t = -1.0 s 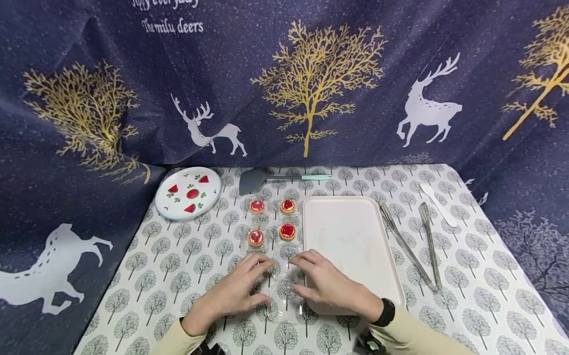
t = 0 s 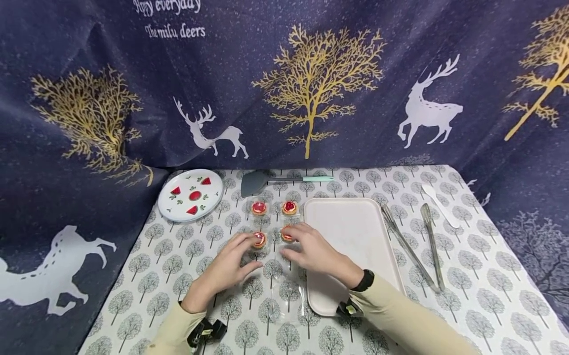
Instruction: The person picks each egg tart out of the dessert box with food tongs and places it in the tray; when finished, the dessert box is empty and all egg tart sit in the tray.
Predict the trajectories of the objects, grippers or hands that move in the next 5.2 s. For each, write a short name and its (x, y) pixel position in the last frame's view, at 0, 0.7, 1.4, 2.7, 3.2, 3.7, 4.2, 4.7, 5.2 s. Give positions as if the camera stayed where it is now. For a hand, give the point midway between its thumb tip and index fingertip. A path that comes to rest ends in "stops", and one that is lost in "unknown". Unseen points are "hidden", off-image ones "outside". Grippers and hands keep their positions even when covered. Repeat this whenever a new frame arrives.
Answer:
left hand: (260, 254) (254, 243) stops
right hand: (279, 242) (271, 230) (265, 227) stops

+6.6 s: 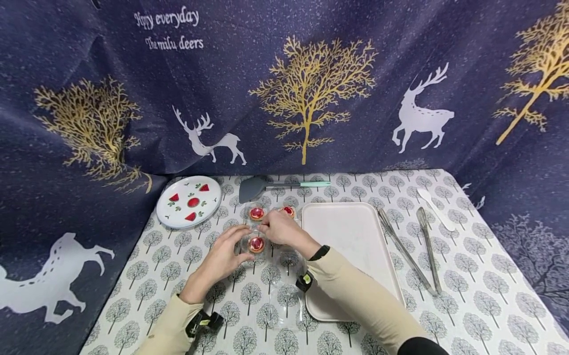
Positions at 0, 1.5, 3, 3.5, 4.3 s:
clear plastic dessert box lid: (254, 242) (254, 239) (254, 242) (254, 246) (254, 254)
right hand: (260, 234) (260, 237) (260, 242) (261, 242) (256, 253)

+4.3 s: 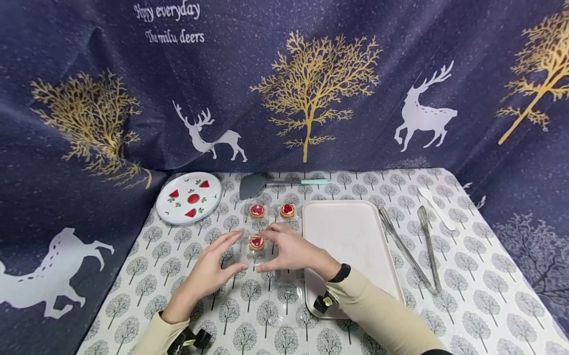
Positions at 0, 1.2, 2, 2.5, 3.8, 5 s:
clear plastic dessert box lid: (253, 252) (251, 267) (251, 269) (251, 270) stops
left hand: (243, 251) (244, 266) (246, 270) (246, 270) (246, 272) (248, 246)
right hand: (256, 251) (253, 268) (252, 270) (253, 272) (254, 274) (257, 231)

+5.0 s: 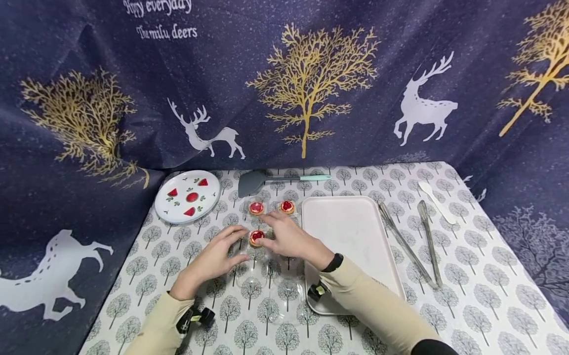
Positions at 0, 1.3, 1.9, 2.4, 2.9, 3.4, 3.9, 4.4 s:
left hand: (247, 244) (247, 213) (251, 205) stops
right hand: (256, 229) (261, 201) (264, 195) (264, 199) (266, 203) stops

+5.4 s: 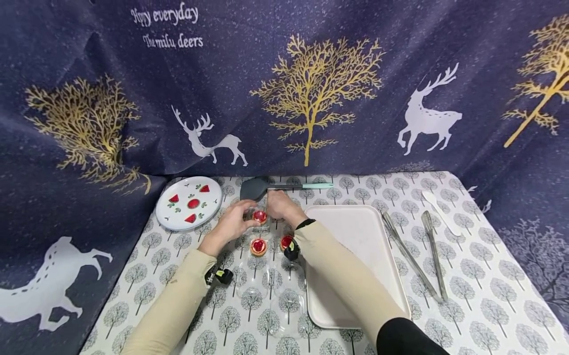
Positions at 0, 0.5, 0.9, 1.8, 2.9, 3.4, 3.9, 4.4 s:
right hand: (268, 207) (267, 206) (269, 209) (272, 209) (268, 207) (269, 209) (271, 213) (273, 219)

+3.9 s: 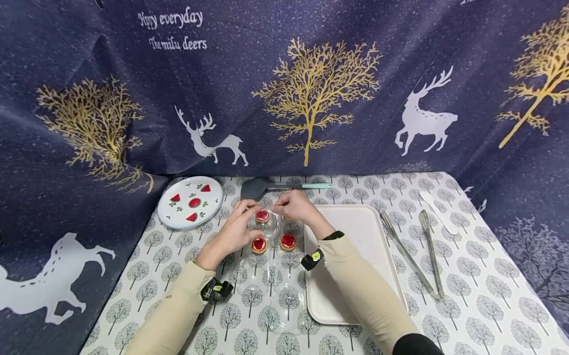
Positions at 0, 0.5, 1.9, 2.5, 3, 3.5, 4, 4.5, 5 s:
clear plastic dessert box lid: (262, 218) (263, 220) (257, 245) (256, 265) (251, 282) (249, 297) (248, 303) stops
left hand: (262, 221) (262, 223) (256, 243) (251, 264) (245, 280) (244, 299) (244, 306) (244, 308) (244, 294)
right hand: (271, 211) (273, 217) (267, 248) (264, 271) (257, 286) (254, 303) (253, 308) (254, 308) (266, 286)

